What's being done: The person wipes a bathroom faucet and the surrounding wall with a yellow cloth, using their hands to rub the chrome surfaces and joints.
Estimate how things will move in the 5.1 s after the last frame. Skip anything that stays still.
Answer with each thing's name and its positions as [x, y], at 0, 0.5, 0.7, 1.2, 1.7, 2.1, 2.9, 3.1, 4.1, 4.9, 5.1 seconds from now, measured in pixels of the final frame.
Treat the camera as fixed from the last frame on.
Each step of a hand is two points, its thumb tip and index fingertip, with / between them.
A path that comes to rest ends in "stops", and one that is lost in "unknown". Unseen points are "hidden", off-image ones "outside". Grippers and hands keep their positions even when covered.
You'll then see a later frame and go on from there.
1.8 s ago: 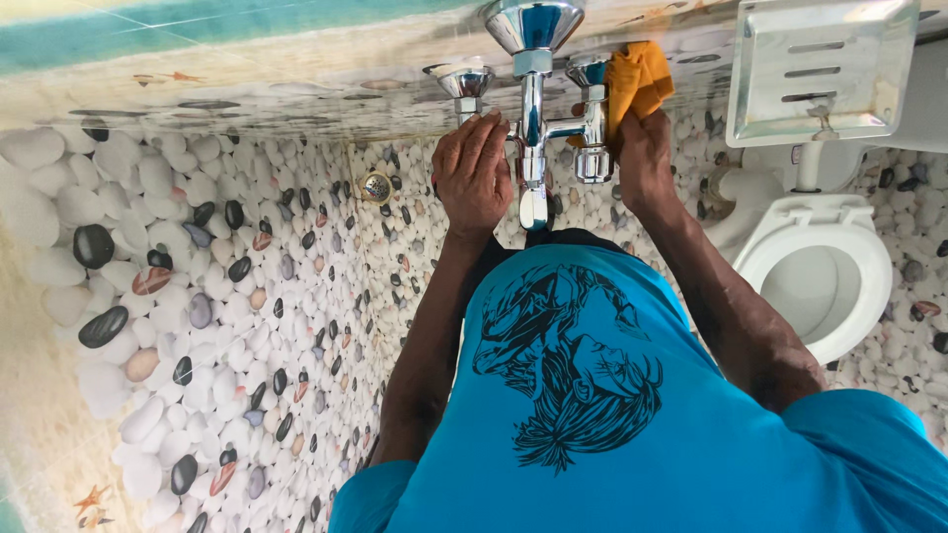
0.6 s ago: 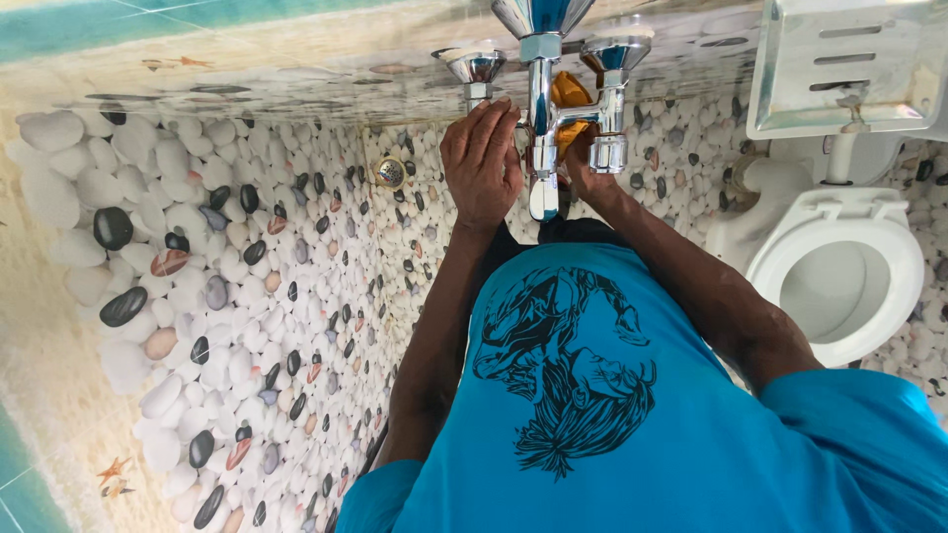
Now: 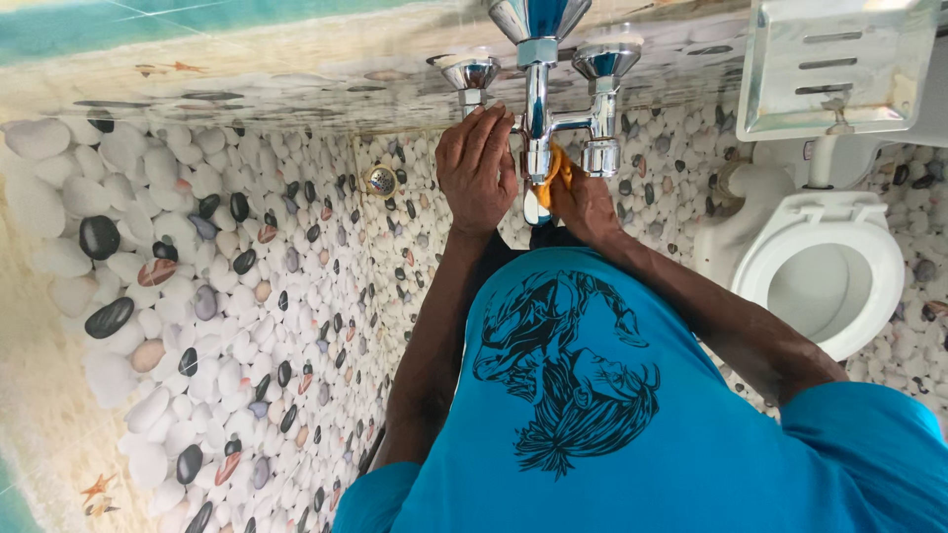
yellow-orange cloth: [552, 172] [575, 86] [528, 106] [644, 55] [534, 139] [594, 79] [580, 119] [591, 128] [580, 158] [482, 150] [475, 150]
left hand: [503, 139]/[509, 114] [500, 140]/[506, 111] [497, 137]/[501, 110] [496, 141]/[503, 113] [511, 143]/[503, 114] [500, 138]/[507, 113] [498, 137]/[502, 114] [496, 137]/[502, 114] [513, 168]/[462, 98] [449, 185]/[443, 144] [447, 180]/[443, 139]
right hand: [553, 185]/[554, 167] [603, 100]/[596, 53] [558, 126]/[542, 78] [645, 86]/[655, 36] [550, 183]/[515, 157] [613, 104]/[590, 80] [609, 118]/[587, 111] [616, 137]/[595, 126] [567, 210]/[551, 179] [474, 185]/[460, 155] [497, 172]/[475, 140]

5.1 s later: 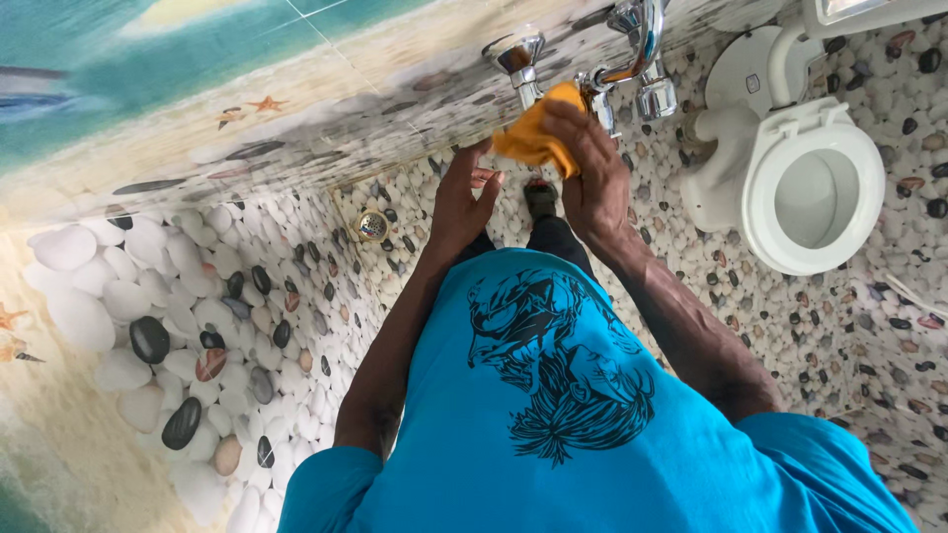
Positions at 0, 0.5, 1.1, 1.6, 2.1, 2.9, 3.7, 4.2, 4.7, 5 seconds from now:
yellow-orange cloth: [539, 133] [537, 115] [536, 126] [546, 92] [660, 123] [620, 51] [614, 85] [611, 148] [574, 137] [567, 146]
left hand: [496, 177]/[486, 137] [481, 172]/[475, 138] [511, 136]/[488, 85] [522, 152]/[509, 98] [531, 144]/[531, 87] [548, 141]/[545, 76] [558, 134]/[563, 74] [569, 106]/[571, 65] [563, 105]/[559, 74] [558, 105]/[557, 72]
right hand: [563, 150]/[542, 123] [527, 169]/[519, 146] [551, 152]/[533, 152] [564, 121]/[541, 103] [666, 160]/[663, 141] [589, 108]/[594, 64] [646, 44]/[638, 66] [653, 105]/[619, 107] [586, 165]/[581, 128] [581, 167]/[580, 147]

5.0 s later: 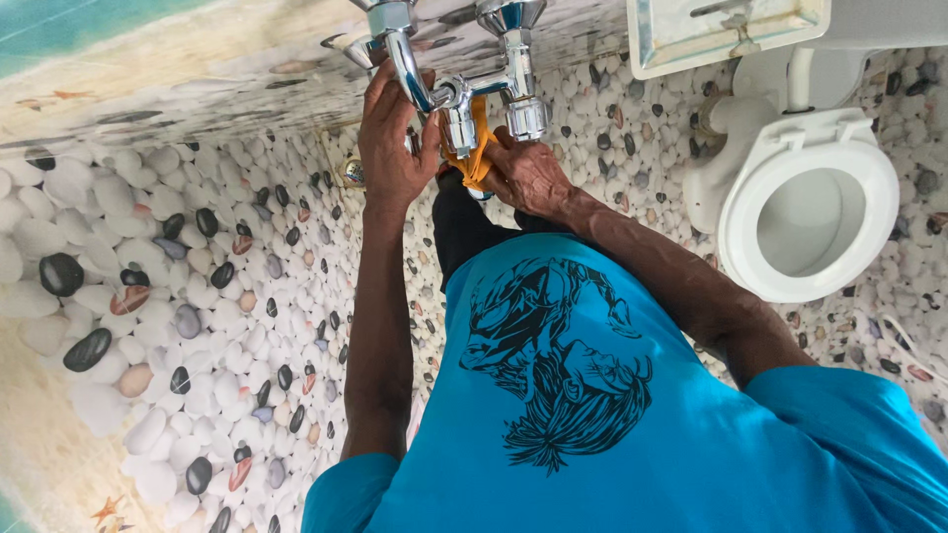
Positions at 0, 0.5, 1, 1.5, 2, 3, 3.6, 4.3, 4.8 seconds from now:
yellow-orange cloth: [474, 148] [516, 161] [456, 52] [498, 137] [557, 56] [424, 67] [439, 62] [413, 159] [360, 174]
left hand: [435, 111]/[432, 77] [433, 108]/[430, 79] [433, 107]/[431, 78] [438, 106]/[437, 81] [429, 110]/[420, 68] [396, 109]/[382, 59] [410, 118]/[394, 71] [416, 141]/[397, 74] [333, 189]/[365, 126]
right hand: [489, 172]/[489, 151] [535, 163]/[516, 143] [478, 63]/[454, 82] [516, 144]/[501, 140] [563, 111]/[552, 101] [461, 69]/[468, 94] [496, 76]/[478, 103] [416, 201]/[416, 172] [377, 192]/[386, 156]

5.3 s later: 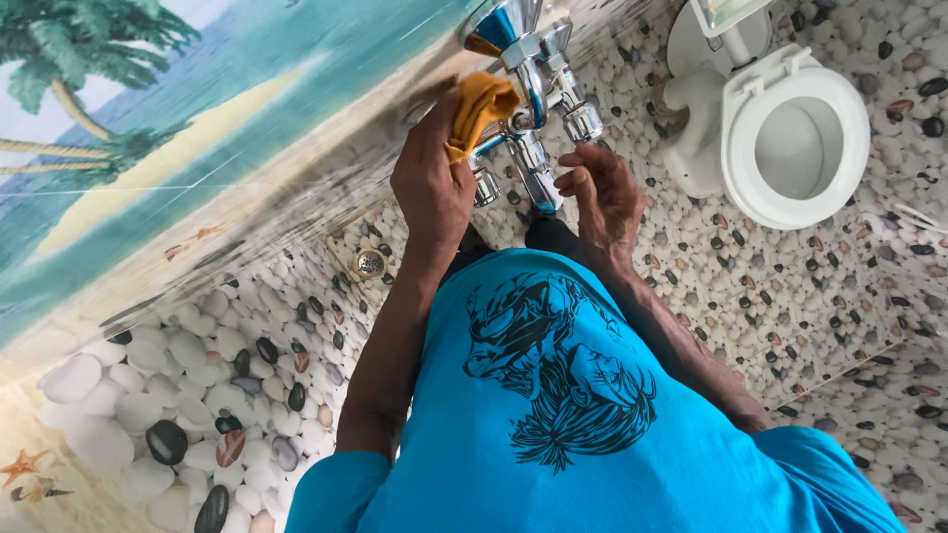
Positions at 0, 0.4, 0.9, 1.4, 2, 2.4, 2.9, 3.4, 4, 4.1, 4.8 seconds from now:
yellow-orange cloth: [480, 110] [515, 97] [518, 74] [484, 129] [505, 152] [551, 141] [531, 159] [381, 174] [479, 142] [489, 163] [503, 140]
left hand: [455, 137]/[453, 94] [493, 130]/[496, 90] [496, 106]/[503, 85] [509, 171]/[497, 126] [512, 186]/[514, 146] [565, 153]/[569, 115] [530, 181]/[539, 147] [376, 200]/[369, 164] [438, 130]/[454, 124] [445, 151]/[459, 140] [488, 139]/[498, 124]
right hand: [577, 168]/[580, 147] [532, 194]/[544, 156] [518, 184]/[538, 142] [522, 187]/[540, 138] [513, 193]/[522, 156] [517, 194]/[522, 158] [521, 194]/[524, 163] [527, 182]/[543, 143] [530, 179]/[543, 144] [530, 180]/[545, 138] [524, 196]/[538, 152]

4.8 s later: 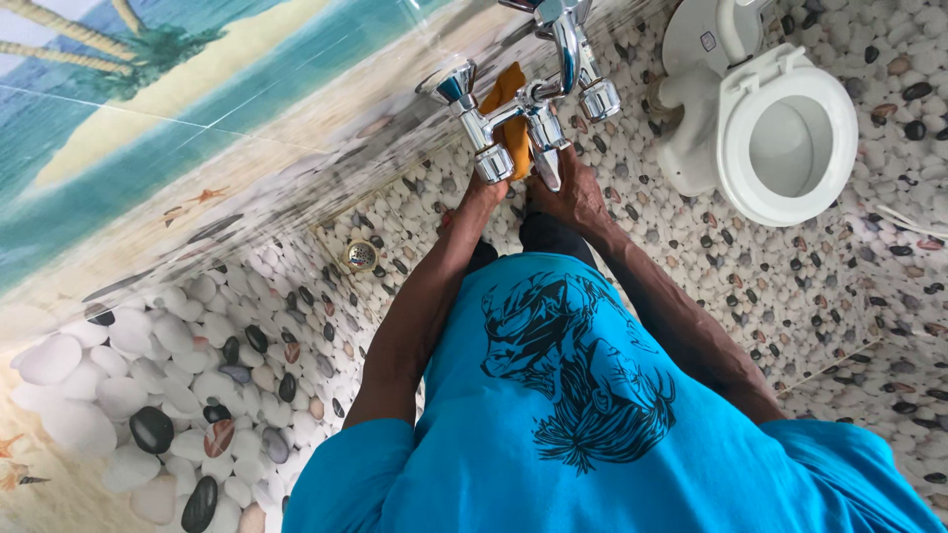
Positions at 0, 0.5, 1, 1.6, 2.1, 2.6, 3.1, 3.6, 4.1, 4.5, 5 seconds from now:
yellow-orange cloth: [510, 124] [537, 158] [556, 186] [614, 141] [551, 38] [560, 65] [644, 147] [674, 151] outside outside outside
left hand: [494, 122]/[505, 108] [533, 165]/[539, 130] [558, 171]/[558, 162] [603, 156]/[606, 117] [569, 60]/[574, 6] [567, 118]/[587, 77] [643, 144]/[640, 118] [686, 141]/[671, 128] [570, 70]/[532, 19] [562, 112]/[543, 53] [564, 130]/[556, 59]
right hand: [533, 179]/[550, 133] [542, 194]/[557, 145] [573, 208]/[583, 160] [624, 202]/[627, 163] [639, 200]/[638, 169] [636, 197]/[634, 168] [652, 167]/[646, 145] [669, 159]/[657, 149] outside [535, 43]/outside [588, 10]/outside

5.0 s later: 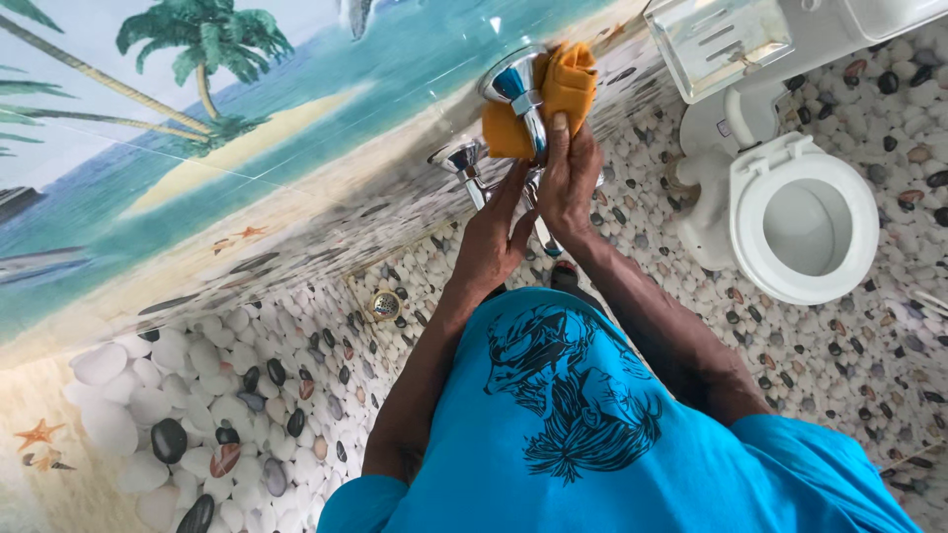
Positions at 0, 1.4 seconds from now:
yellow-orange cloth: [551, 98] [507, 186]
left hand: [532, 217]/[522, 163] [477, 187]/[477, 152]
right hand: [555, 124]/[545, 115] [524, 221]/[507, 189]

